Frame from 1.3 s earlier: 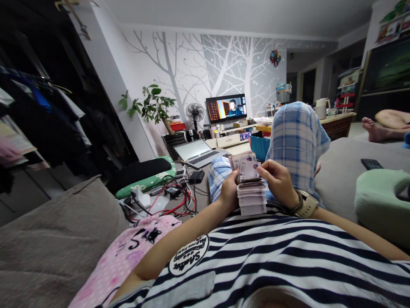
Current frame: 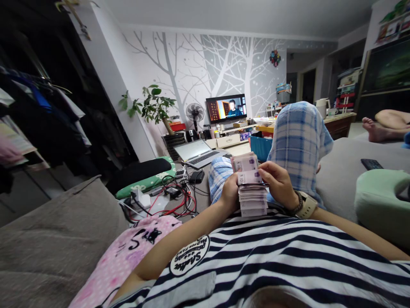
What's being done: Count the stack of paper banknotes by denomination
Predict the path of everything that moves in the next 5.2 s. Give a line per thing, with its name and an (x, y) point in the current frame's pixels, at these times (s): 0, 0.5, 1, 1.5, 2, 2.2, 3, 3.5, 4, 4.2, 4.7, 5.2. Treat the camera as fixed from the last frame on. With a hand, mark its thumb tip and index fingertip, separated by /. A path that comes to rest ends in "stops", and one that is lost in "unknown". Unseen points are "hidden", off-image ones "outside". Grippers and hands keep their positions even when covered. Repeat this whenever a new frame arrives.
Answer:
left hand: (244, 168)/(249, 175) (245, 167)/(246, 177) (245, 166)/(249, 172) (247, 171)/(250, 172) (244, 169)/(247, 172) (243, 171)/(249, 176) (244, 172)/(246, 175) (246, 171)/(249, 171) (245, 170)/(247, 172) (244, 170)/(250, 172) (245, 174)/(250, 171) (248, 180)/(247, 176)

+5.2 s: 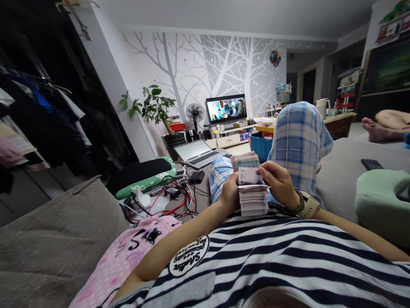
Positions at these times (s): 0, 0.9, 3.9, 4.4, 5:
stack of paper banknotes: (251, 185) (251, 184) (240, 140) stops
left hand: (248, 180)/(248, 176) (246, 170)/(248, 170) (235, 138)/(238, 141) stops

